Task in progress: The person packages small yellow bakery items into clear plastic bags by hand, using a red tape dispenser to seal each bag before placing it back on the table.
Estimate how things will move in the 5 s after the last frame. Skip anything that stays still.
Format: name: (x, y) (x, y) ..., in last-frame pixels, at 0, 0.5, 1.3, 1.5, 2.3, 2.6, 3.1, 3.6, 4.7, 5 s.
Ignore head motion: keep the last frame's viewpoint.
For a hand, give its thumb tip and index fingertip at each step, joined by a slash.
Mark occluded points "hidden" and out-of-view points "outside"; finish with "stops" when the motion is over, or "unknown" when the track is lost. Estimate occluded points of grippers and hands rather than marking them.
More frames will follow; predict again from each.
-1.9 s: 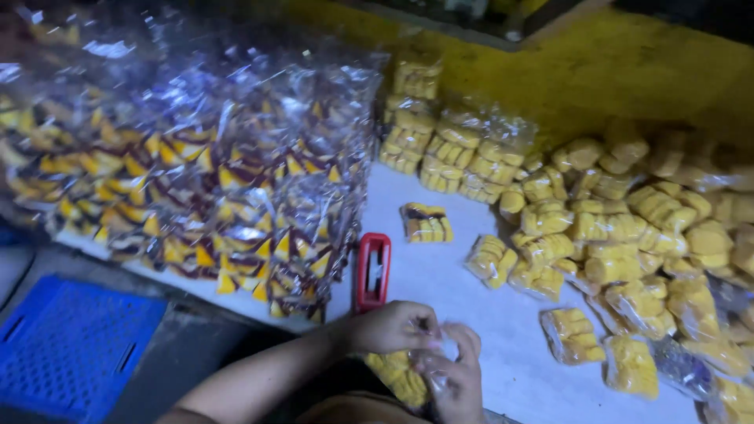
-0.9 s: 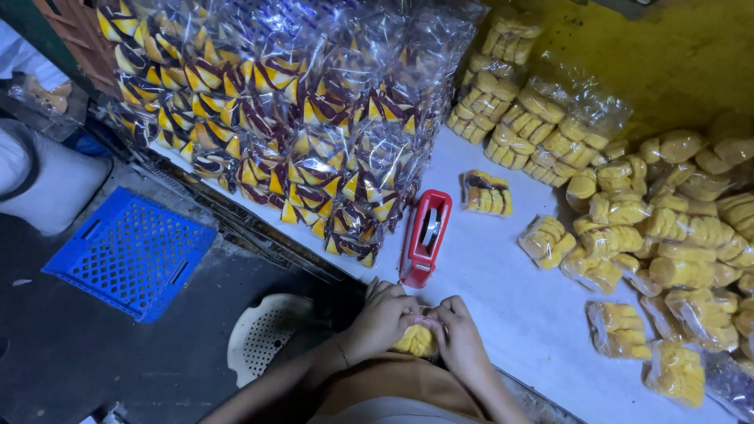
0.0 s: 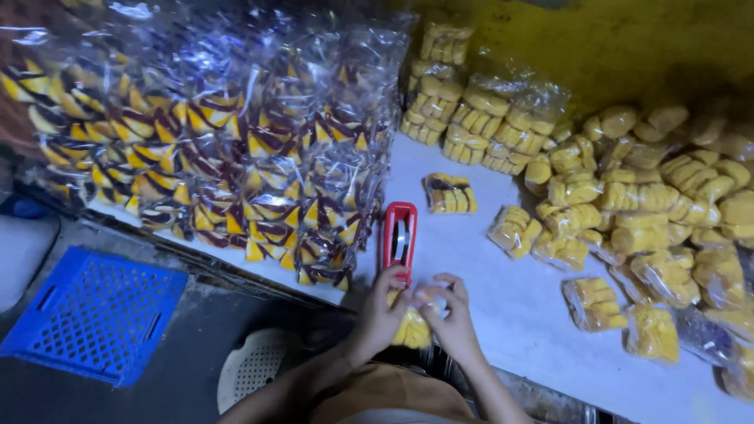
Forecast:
clear bag of yellow pastries: (411, 324) (610, 223) (695, 169) stops
clear bag of yellow pastries: (487, 100) (491, 96) (449, 362) (441, 358) (402, 366) (395, 351) (420, 321) (732, 173) hidden hidden
clear bag of yellow pastries: (439, 87) (439, 87) (439, 87) (439, 87) (439, 87) (439, 87) (439, 87) (469, 97) (425, 352) (411, 363)
left hand: (406, 292)/(405, 271) (512, 128)/(500, 110) (471, 316)/(461, 314) (457, 328)/(447, 331) (403, 341)/(394, 345) (388, 322)/(378, 325) (411, 303)/(406, 305) (494, 99)/(475, 91) (438, 333)/(434, 335) (418, 332)/(423, 325)
right hand: (423, 306)/(417, 293) (632, 263)/(656, 256) (474, 340)/(461, 336) (453, 327)/(447, 326) (410, 337)/(413, 348) (394, 280)/(401, 274) (426, 302)/(426, 287) (650, 297)/(679, 274) (446, 319)/(438, 319) (428, 326)/(432, 324)

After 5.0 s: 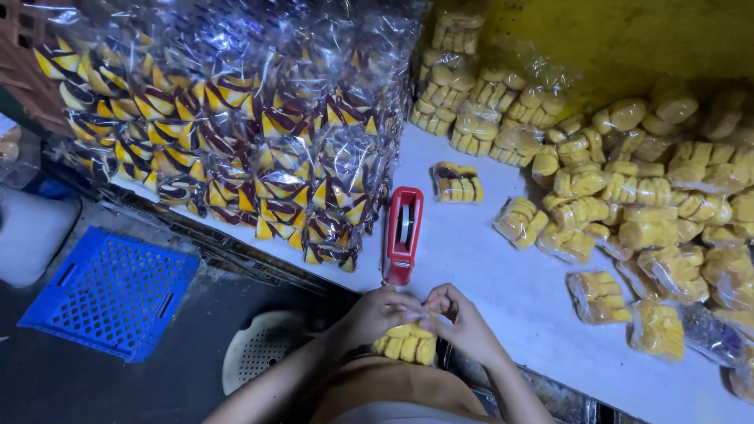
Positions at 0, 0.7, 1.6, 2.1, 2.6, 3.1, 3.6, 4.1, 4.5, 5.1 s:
clear bag of yellow pastries: (406, 343) (395, 322) (596, 213) hidden hidden hidden hidden hidden hidden hidden
clear bag of yellow pastries: (515, 145) (515, 145) (515, 145) (517, 240) (413, 315) (396, 330) (393, 317) (418, 296) (569, 224) hidden
clear bag of yellow pastries: (474, 131) (474, 131) (474, 131) (474, 131) (474, 131) (474, 131) (474, 131) (474, 131) (474, 131) (525, 206)
left hand: (414, 312)/(420, 306) (390, 296)/(380, 300) (504, 161)/(510, 138) (522, 212)/(538, 211) (423, 298)/(420, 286) (402, 312)/(400, 304) (389, 296)/(379, 296) (414, 272)/(409, 276) (510, 158)/(513, 138) (527, 238)/(542, 233)
right hand: (424, 306)/(428, 305) (408, 260)/(411, 253) (584, 256)/(610, 245) (528, 265)/(548, 249) (431, 285)/(425, 280) (409, 311)/(400, 305) (399, 258)/(410, 253) (425, 279)/(426, 272) (572, 253)/(615, 229) (518, 231)/(535, 214)

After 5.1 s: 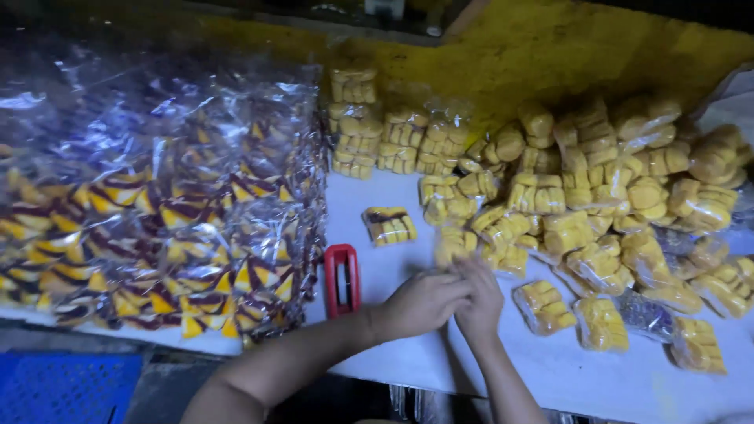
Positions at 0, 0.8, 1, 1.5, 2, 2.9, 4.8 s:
clear bag of yellow pastries: (455, 247) (363, 408) (366, 401) (360, 404) (357, 395) (418, 378) hidden
left hand: (454, 296)/(466, 288) (346, 381)/(350, 389) (356, 415)/(351, 408) (347, 398)/(345, 384) (333, 379)/(321, 382) (347, 383)/(352, 372) unknown
right hand: (445, 288)/(457, 266) (348, 406)/(353, 406) (370, 382)/(364, 374) (346, 398)/(348, 397) (330, 329)/(341, 324) (414, 389)/(412, 357) (391, 337)/(390, 322)

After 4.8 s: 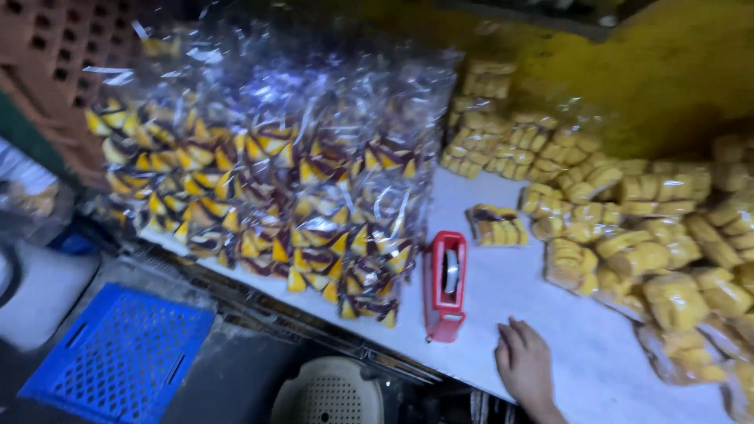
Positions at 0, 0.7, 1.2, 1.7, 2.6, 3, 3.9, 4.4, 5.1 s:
clear bag of yellow pastries: (570, 145) (571, 132) (502, 312) (473, 367) (465, 387) (445, 382) hidden hidden hidden
clear bag of yellow pastries: hidden (549, 161) (549, 161) (549, 161) (549, 161) (549, 161) (549, 161) (546, 165) (480, 271)
right hand: (501, 343)/(500, 326) (603, 116)/(604, 122) (544, 261)/(543, 277) (496, 343)/(490, 345) (472, 360)/(480, 376) (454, 325)/(449, 326) (556, 164)/(565, 155) (559, 146)/(588, 153) (506, 236)/(498, 231)

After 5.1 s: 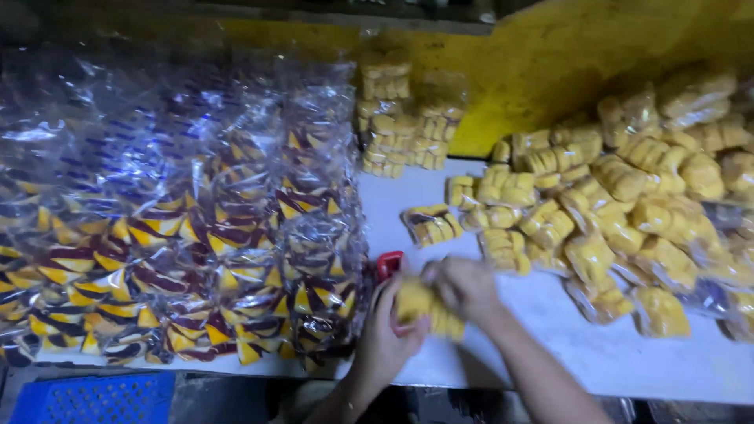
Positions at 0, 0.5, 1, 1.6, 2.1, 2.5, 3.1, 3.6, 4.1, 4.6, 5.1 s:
clear bag of yellow pastries: (426, 309) (493, 388) (486, 329) (483, 328) (485, 327) (491, 340) (506, 371) (456, 402) (452, 407) (443, 401) (420, 403)
bag of yellow pastries with dark stripe: (432, 225) (432, 225) (432, 225) (432, 225) (500, 183) (533, 200) stops
clear bag of yellow pastries: (464, 192) (464, 192) (464, 192) (464, 192) (513, 161) (552, 173) stops
left hand: (420, 321)/(402, 292) (481, 370)/(481, 372) (471, 321)/(462, 330) (462, 319)/(465, 322) (466, 322)/(465, 329) (477, 319)/(467, 329) (510, 341)/(507, 340) (463, 378)/(451, 371) (456, 390)/(458, 377) (429, 378)/(418, 385) (403, 382)/(393, 397)
right hand: (442, 270)/(434, 264) (454, 179)/(445, 174) (505, 175)/(501, 159) (529, 158)/(527, 143) (482, 184)/(486, 180) (536, 284)/(554, 266) (586, 318)/(578, 295) (462, 377)/(455, 373) (465, 383)/(460, 375) (439, 366)/(460, 367) (427, 350)/(421, 352)

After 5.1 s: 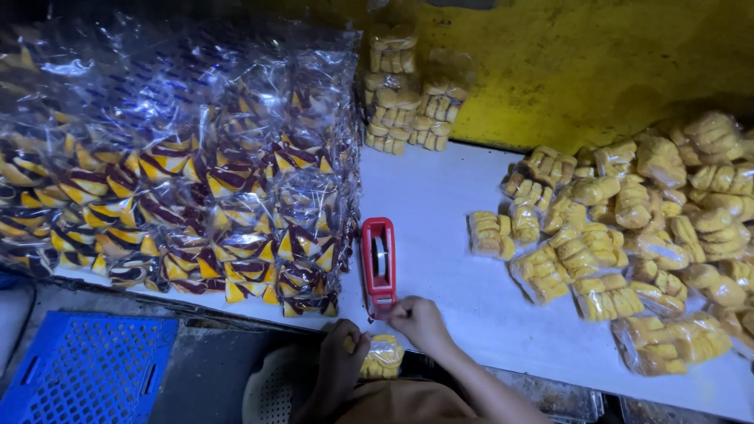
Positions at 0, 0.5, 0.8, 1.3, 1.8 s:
clear bag of yellow pastries: (381, 357) (415, 338) (617, 233) hidden hidden
left hand: (366, 334)/(354, 345) (404, 313)/(395, 323) (385, 328)/(362, 298) (379, 318)/(362, 287) (356, 335)/(356, 313)
right hand: (394, 310)/(388, 311) (417, 349)/(424, 321) (544, 283)/(585, 269) (427, 322)/(423, 305) (436, 324)/(432, 311)

